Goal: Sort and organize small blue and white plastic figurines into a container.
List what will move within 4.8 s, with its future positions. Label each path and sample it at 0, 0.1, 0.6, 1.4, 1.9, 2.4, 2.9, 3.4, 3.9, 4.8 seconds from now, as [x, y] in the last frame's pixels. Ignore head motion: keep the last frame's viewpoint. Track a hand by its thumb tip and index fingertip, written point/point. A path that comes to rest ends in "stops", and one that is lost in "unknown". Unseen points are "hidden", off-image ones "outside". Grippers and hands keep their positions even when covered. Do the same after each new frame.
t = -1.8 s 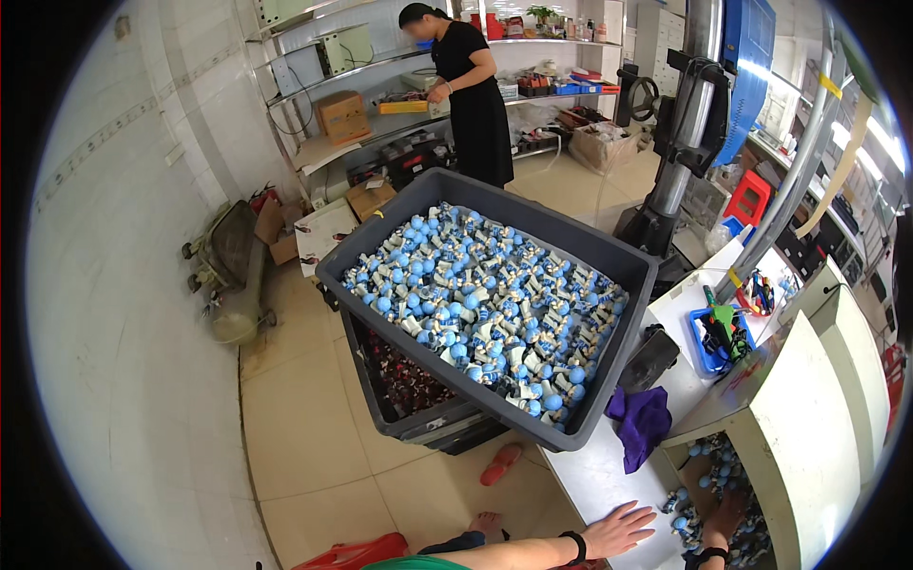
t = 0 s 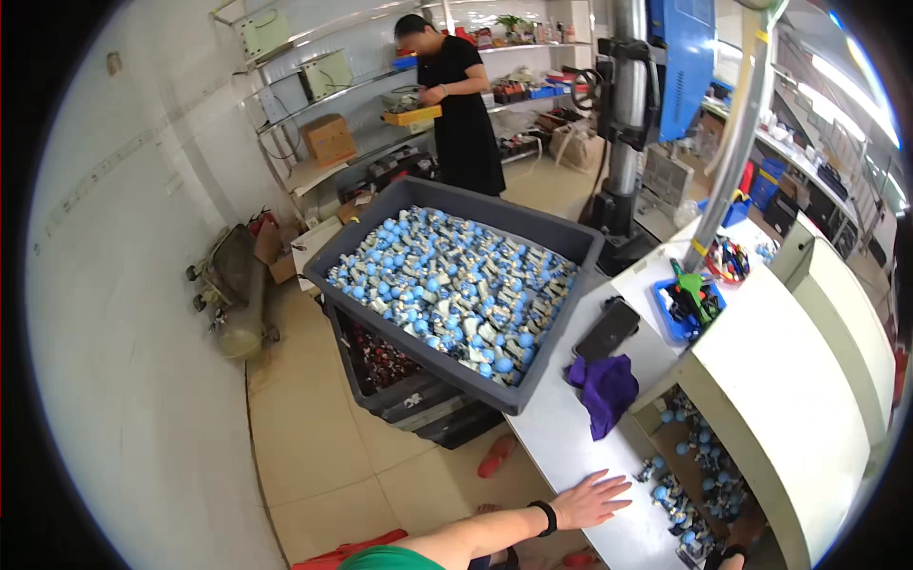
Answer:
large handful of blue and white figurines: [665, 492] [665, 492] [665, 492] [665, 492] [665, 492] [668, 502] [663, 509] [682, 494] [683, 442] hidden
blue and white figurine: [692, 540] [692, 540] [692, 540] [692, 540] [692, 540] [690, 536] [681, 537] [724, 527] [712, 486] hidden
left hand: [615, 521]/[636, 504] [617, 521]/[639, 506] [604, 517]/[629, 503] [601, 514]/[627, 502] [639, 511]/[675, 478] [651, 508]/[672, 486] [648, 505]/[670, 489] [688, 501]/[684, 485] [688, 449]/[689, 425] [613, 502]/[622, 496]
right hand: [743, 502]/[752, 493] [749, 521]/[758, 512] [767, 513]/[774, 502] [766, 499]/[778, 480] [694, 565]/[727, 541] [683, 549]/[710, 525] [680, 548]/[699, 526] [717, 534]/[730, 521] [723, 493]/[729, 484] [683, 531]/[704, 504]

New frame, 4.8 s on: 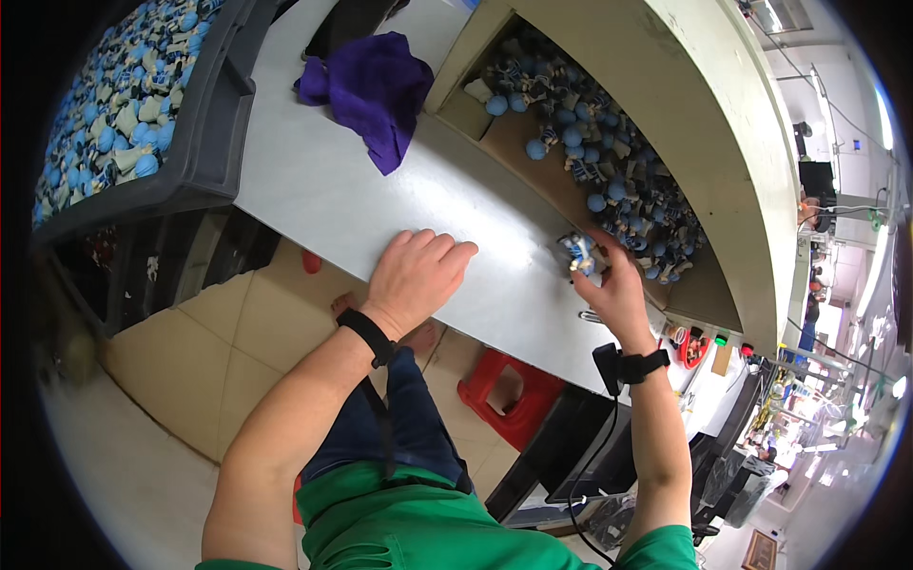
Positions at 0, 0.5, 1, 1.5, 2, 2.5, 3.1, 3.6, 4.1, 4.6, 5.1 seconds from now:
small bunch of blue and white figurines: [583, 256] [608, 193] hidden hidden hidden hidden hidden hidden hidden hidden hidden
left hand: [459, 261]/[468, 249] [455, 261]/[467, 250] [457, 264]/[470, 252] [460, 264]/[474, 253] [457, 265]/[472, 253] [453, 265]/[469, 251] [450, 262]/[465, 246] [448, 268]/[463, 252] [425, 266]/[441, 237] [318, 328]/[337, 281] [378, 365]/[409, 341]
right hand: [580, 275]/[594, 232] [602, 184]/[616, 155] [546, 134]/[560, 110] [544, 113]/[550, 79] [555, 136]/[572, 106] [626, 203]/[645, 177] [644, 244]/[669, 223] [634, 305]/[636, 293] outside outside outside

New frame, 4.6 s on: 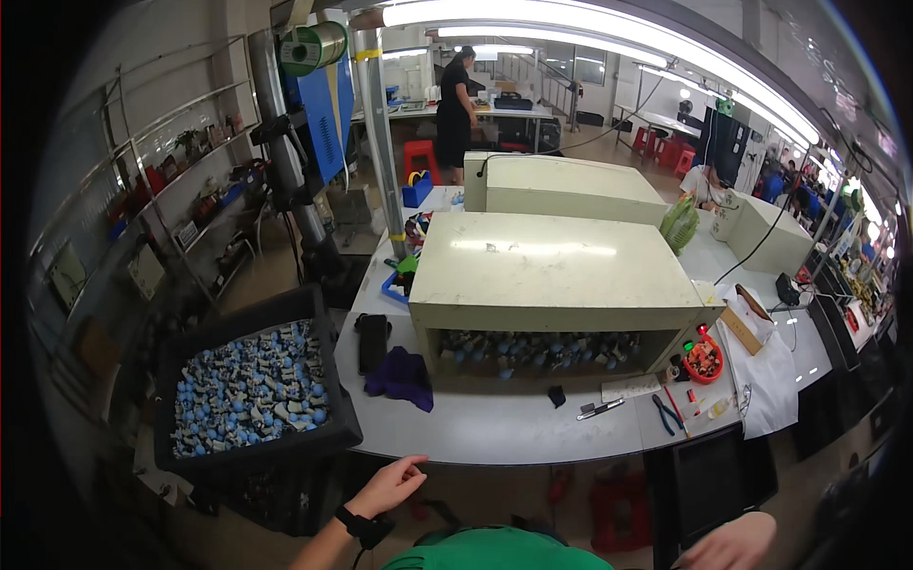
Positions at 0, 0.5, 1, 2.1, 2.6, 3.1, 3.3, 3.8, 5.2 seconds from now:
left hand: [424, 479]/[426, 459] [463, 489]/[475, 473] [484, 466]/[506, 431] [465, 463]/[492, 425] [468, 471]/[482, 432] [464, 481]/[475, 439] [484, 474]/[496, 434] [557, 452]/[560, 435] [623, 439]/[621, 420]
right hand: outside outside outside outside outside outside [608, 548]/[601, 550] [672, 493]/[663, 497] [755, 448]/[747, 454]

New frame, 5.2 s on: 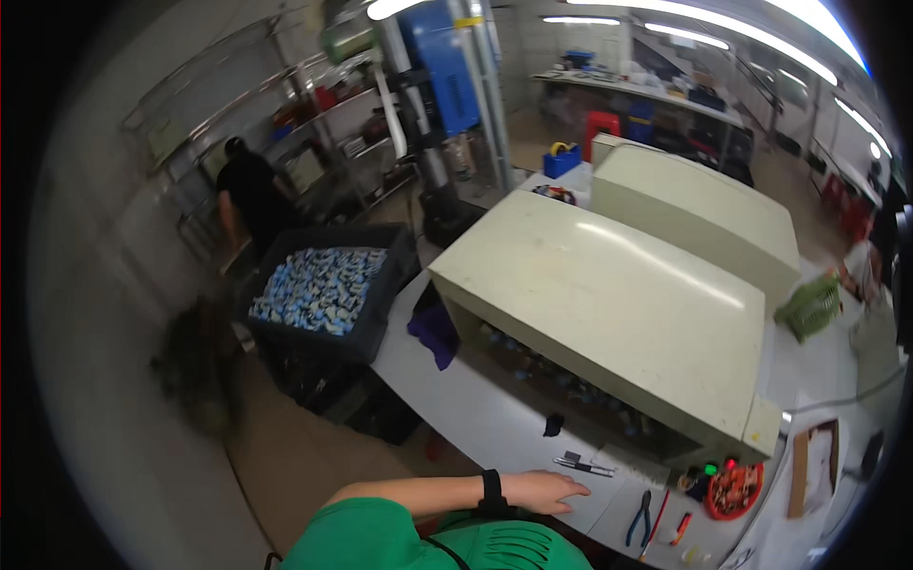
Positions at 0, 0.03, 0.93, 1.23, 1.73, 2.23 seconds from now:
left hand: [567, 510]/[588, 492] [563, 508]/[584, 489] [526, 467]/[547, 448] [515, 452]/[536, 432] [512, 444]/[534, 432] [536, 499]/[562, 495]
right hand: outside outside [779, 507]/[775, 513] [787, 465]/[783, 473] [775, 522]/[769, 531] outside

